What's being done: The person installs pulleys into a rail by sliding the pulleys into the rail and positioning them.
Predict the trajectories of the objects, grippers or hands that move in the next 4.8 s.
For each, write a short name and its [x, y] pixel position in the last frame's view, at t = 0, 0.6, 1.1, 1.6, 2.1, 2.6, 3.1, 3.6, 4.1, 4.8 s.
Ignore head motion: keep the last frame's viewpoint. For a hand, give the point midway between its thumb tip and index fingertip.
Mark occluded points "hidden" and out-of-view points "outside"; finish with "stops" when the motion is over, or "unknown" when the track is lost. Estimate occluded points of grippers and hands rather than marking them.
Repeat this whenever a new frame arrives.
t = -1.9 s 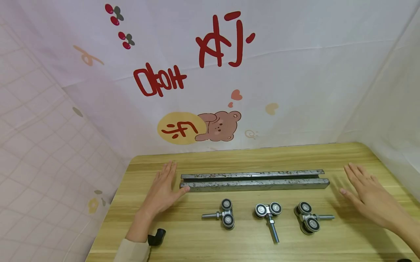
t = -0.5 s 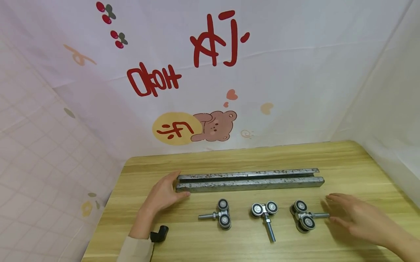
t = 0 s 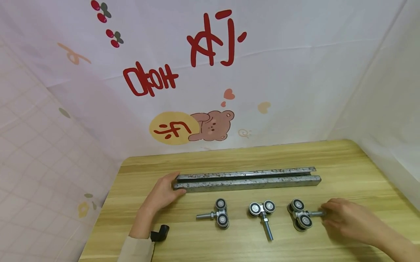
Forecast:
four-wheel metal pulley with threaded bolt: [301, 215] [302, 214] [301, 214] [301, 215] [299, 215] [298, 215] [295, 215] [293, 214] stops
right hand: [324, 218] [322, 218] [324, 218] [328, 219] [325, 220] [325, 221] [318, 220] [306, 216] [299, 212] [295, 211]

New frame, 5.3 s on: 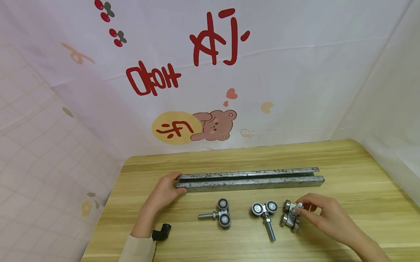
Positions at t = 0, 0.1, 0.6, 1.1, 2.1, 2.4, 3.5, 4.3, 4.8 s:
four-wheel metal pulley with threaded bolt: [293, 215] [293, 215] [293, 214] [295, 211] [304, 207] [308, 205] [318, 200] [324, 195] [328, 192]
right hand: [297, 211] [297, 211] [299, 211] [303, 209] [315, 204] [318, 202] [328, 195] [335, 189] [338, 186]

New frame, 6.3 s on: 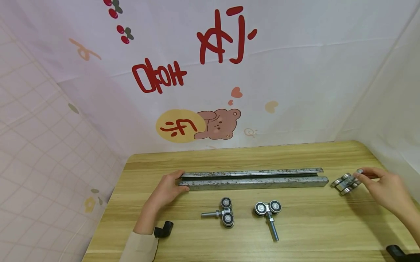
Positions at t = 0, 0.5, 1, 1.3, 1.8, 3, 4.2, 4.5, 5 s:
four-wheel metal pulley with threaded bolt: [347, 183] [348, 179] [345, 177] [343, 178] [339, 178] [335, 176] [332, 175] [329, 175] [326, 175]
right hand: [360, 173] [361, 170] [358, 169] [355, 169] [351, 169] [345, 168] [342, 168] [339, 168] [334, 169]

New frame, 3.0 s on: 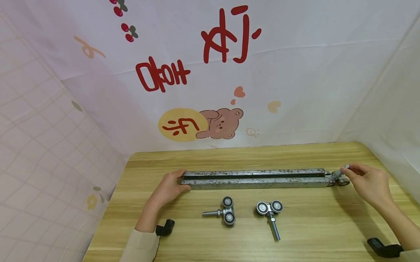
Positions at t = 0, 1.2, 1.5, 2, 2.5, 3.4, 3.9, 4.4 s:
four-wheel metal pulley with threaded bolt: [337, 177] [334, 176] [331, 176] [328, 176] [325, 175] [321, 174] [316, 174] [313, 174]
right hand: [347, 169] [345, 169] [341, 169] [336, 169] [333, 169] [330, 169] [324, 169] [321, 169]

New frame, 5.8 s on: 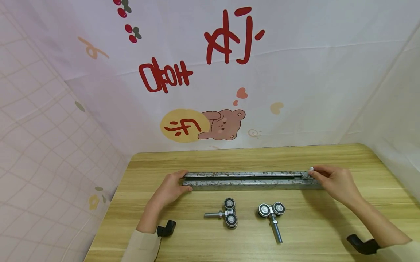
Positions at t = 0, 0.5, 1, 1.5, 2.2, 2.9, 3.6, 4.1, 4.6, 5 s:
four-wheel metal pulley with threaded bolt: [305, 176] [301, 176] [297, 176] [292, 176] [286, 176] [277, 176] [268, 176] [263, 176] [259, 177] [255, 176]
right hand: [312, 172] [308, 172] [303, 173] [297, 173] [290, 173] [281, 173] [272, 173] [266, 174] [262, 174] [258, 174]

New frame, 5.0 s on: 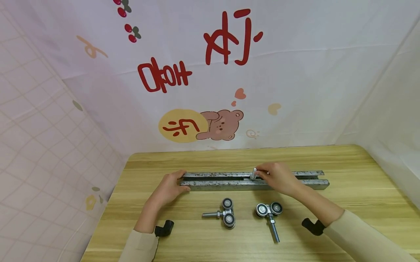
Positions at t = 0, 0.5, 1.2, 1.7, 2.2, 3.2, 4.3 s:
four-wheel metal pulley with threaded bolt: [253, 176] [249, 176] [242, 177] [237, 176] [232, 176] [219, 176] [207, 177]
right hand: [256, 174] [251, 174] [245, 174] [238, 174] [235, 176] [221, 177] [207, 177]

